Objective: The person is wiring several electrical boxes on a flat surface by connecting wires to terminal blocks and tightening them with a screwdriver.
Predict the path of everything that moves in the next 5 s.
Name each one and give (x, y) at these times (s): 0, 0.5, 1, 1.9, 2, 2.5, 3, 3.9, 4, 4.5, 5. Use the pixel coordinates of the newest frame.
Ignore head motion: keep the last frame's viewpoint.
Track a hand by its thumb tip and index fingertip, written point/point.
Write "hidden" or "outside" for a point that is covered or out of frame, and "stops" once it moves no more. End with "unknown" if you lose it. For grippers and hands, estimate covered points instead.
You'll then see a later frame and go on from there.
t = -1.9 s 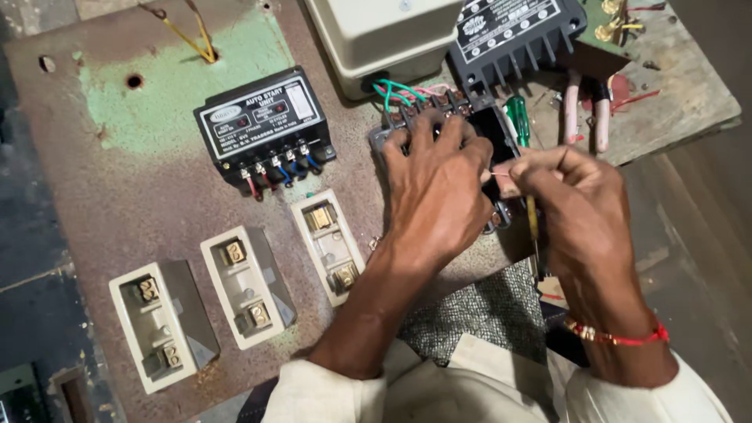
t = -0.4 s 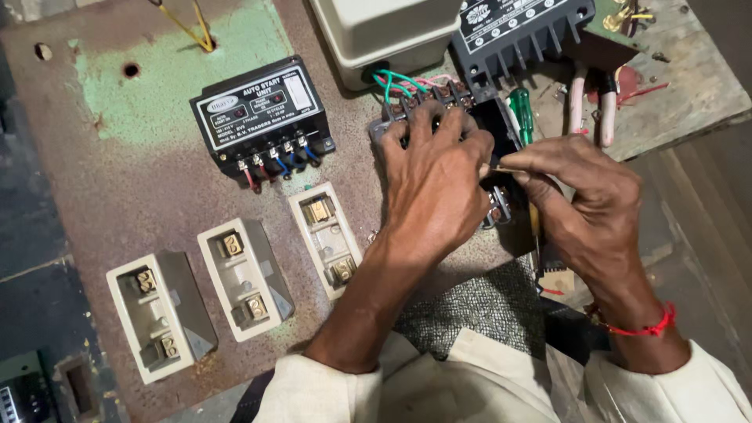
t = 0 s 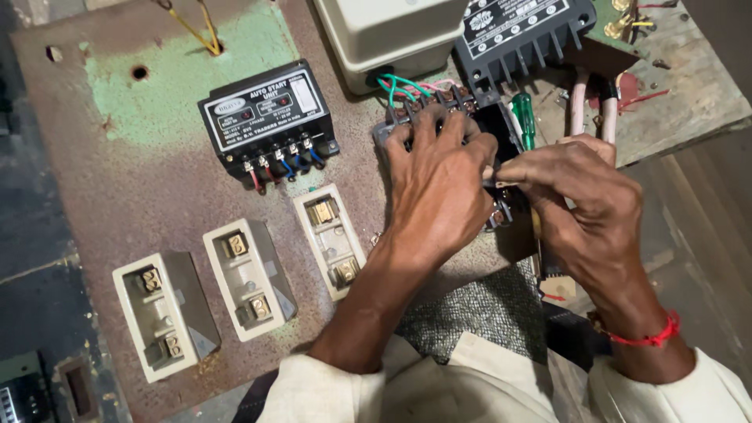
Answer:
small folded piece of reddish-brown sandpaper: (503, 182) (505, 165) (514, 169) (500, 176) (502, 176) (504, 180) (501, 174) (551, 184) (544, 188) (538, 195) (531, 198)
left hand: (460, 188)/(484, 158) (470, 189)/(490, 153) (463, 190)/(488, 156) (467, 188)/(487, 156) (465, 187)/(486, 156) (472, 192)/(488, 158) (472, 189)/(488, 156) (409, 180)/(425, 165) (412, 187)/(431, 174) (430, 189)/(473, 187) (431, 185)/(459, 193)
right hand: (525, 181)/(507, 168) (525, 171)/(513, 162) (542, 175)/(520, 161) (526, 177)/(507, 165) (531, 183)/(510, 165) (531, 190)/(511, 165) (532, 192)/(511, 171) (570, 188)/(573, 171) (562, 191)/(565, 174) (556, 195)/(556, 182) (548, 197)/(553, 181)

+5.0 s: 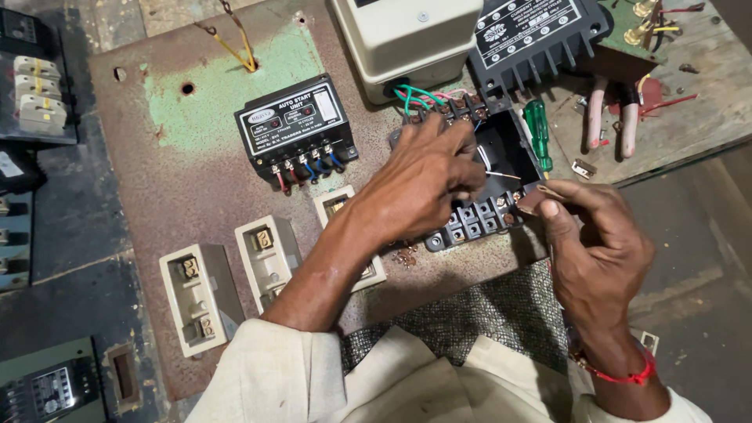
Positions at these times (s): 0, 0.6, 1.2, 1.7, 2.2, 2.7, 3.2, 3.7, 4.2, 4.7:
small folded piece of reddish-brown sandpaper: (532, 201) (475, 189) (482, 201) (474, 196) (471, 198) (481, 194) (468, 197) stops
left hand: (439, 191)/(466, 199) (460, 187)/(478, 188) (462, 188)/(477, 192) (459, 181)/(476, 185) (459, 184)/(471, 186) (460, 185)/(469, 189) (465, 184)/(476, 189) (463, 185)/(470, 191) (456, 186)/(475, 185) (462, 185)/(469, 190)
right hand: (548, 200)/(553, 185) (489, 199)/(482, 179) (500, 203)/(484, 193) (496, 206)/(480, 187) (502, 204)/(483, 189) (505, 202)/(489, 192) (509, 210)/(479, 194) (505, 214)/(473, 198) stops

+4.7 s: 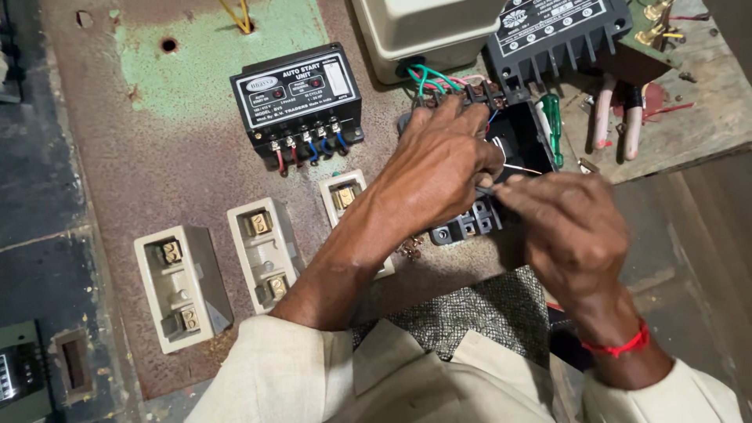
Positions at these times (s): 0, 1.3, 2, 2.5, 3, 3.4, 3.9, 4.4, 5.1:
small folded piece of reddish-brown sandpaper: (496, 190) (518, 187) (513, 191) (512, 181) (507, 187) (509, 184) (490, 185) (495, 192) (497, 189)
left hand: (482, 175)/(488, 181) (482, 175)/(501, 177) (480, 175)/(502, 177) (476, 167)/(509, 164) (470, 172)/(502, 176) (476, 176)/(501, 175) (476, 178)/(497, 172) (481, 178)/(495, 175) (474, 171)/(502, 167)
right hand: (529, 211)/(506, 191) (529, 189)/(528, 167) (526, 186)/(526, 175) (523, 183)/(527, 175) (522, 181)/(526, 174) (525, 185)/(525, 173) (518, 205)/(503, 193) (526, 209)/(503, 195) (520, 217)/(496, 202)

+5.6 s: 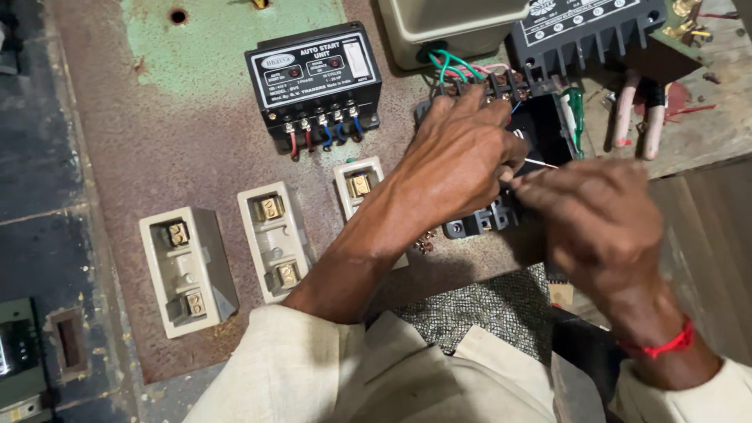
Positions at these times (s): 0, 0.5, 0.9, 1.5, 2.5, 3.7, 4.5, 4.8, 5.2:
small folded piece of reddish-brown sandpaper: (521, 181) (525, 195) (561, 191) (519, 185) (522, 188) (514, 174) (518, 181) (521, 180) (517, 174)
left hand: (496, 173)/(510, 166) (496, 169)/(504, 170) (477, 173)/(505, 175) (474, 161)/(504, 159) (478, 165)/(510, 156) (479, 165)/(508, 160) (470, 162)/(507, 159) (477, 164)/(515, 159) (474, 170)/(514, 155)
right hand: (542, 206)/(521, 186) (545, 221)/(524, 201) (572, 193)/(574, 172) (541, 170)/(541, 168) (540, 176)/(538, 174) (520, 190)/(532, 181) (516, 189)/(532, 184) (522, 187)/(541, 188) (521, 188)/(538, 186)

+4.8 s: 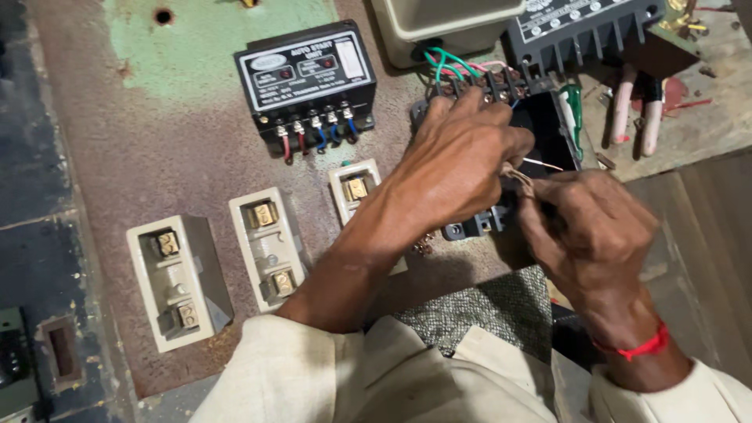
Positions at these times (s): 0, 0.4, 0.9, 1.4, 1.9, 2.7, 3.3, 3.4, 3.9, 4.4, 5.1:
small folded piece of reddish-brown sandpaper: (523, 182) (519, 177) (520, 170) (526, 167) (532, 170) (536, 176) (531, 166) (536, 165) (530, 162) (528, 169) (524, 178)
left hand: (477, 165)/(515, 160) (474, 171)/(515, 155) (478, 169)/(513, 157) (487, 170)/(516, 161) (485, 173)/(517, 162) (483, 168)/(505, 160) (484, 171)/(511, 161) (487, 169)/(512, 159) (489, 167)/(510, 164) (489, 174)/(511, 164) (495, 175)/(506, 163)
right hand: (524, 189)/(543, 191) (523, 190)/(541, 189) (523, 190)/(544, 198) (527, 188)/(552, 202) (531, 182)/(555, 201) (529, 181)/(542, 185) (529, 172)/(547, 162) (535, 167)/(555, 158) (522, 173)/(540, 167) (523, 180)/(538, 170) (520, 181)/(537, 172)

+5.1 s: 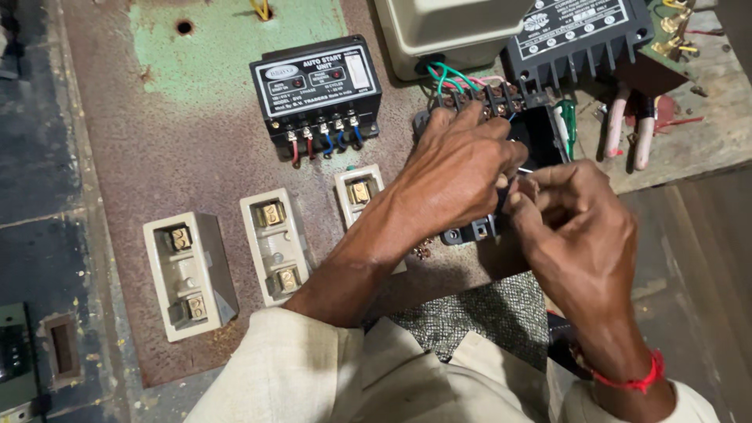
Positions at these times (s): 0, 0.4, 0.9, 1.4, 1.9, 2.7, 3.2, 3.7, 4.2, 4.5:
small folded piece of reddish-brown sandpaper: (523, 188) (534, 174) (531, 176) (531, 180) (526, 183) (592, 165) (541, 214) (537, 182) (531, 186) (530, 187)
left hand: (496, 185)/(506, 174) (489, 182)/(513, 173) (485, 179)/(512, 169) (484, 181)/(507, 172) (488, 181)/(510, 169) (480, 175)/(506, 174) stops
right hand: (520, 191)/(535, 182) (528, 182)/(545, 176) (524, 184)/(543, 177) (525, 185)/(543, 177) (525, 184)/(542, 178) (585, 177)/(607, 161) (551, 213)/(549, 192) (536, 189)/(550, 163) (540, 187)/(538, 174) (538, 188)/(537, 173)

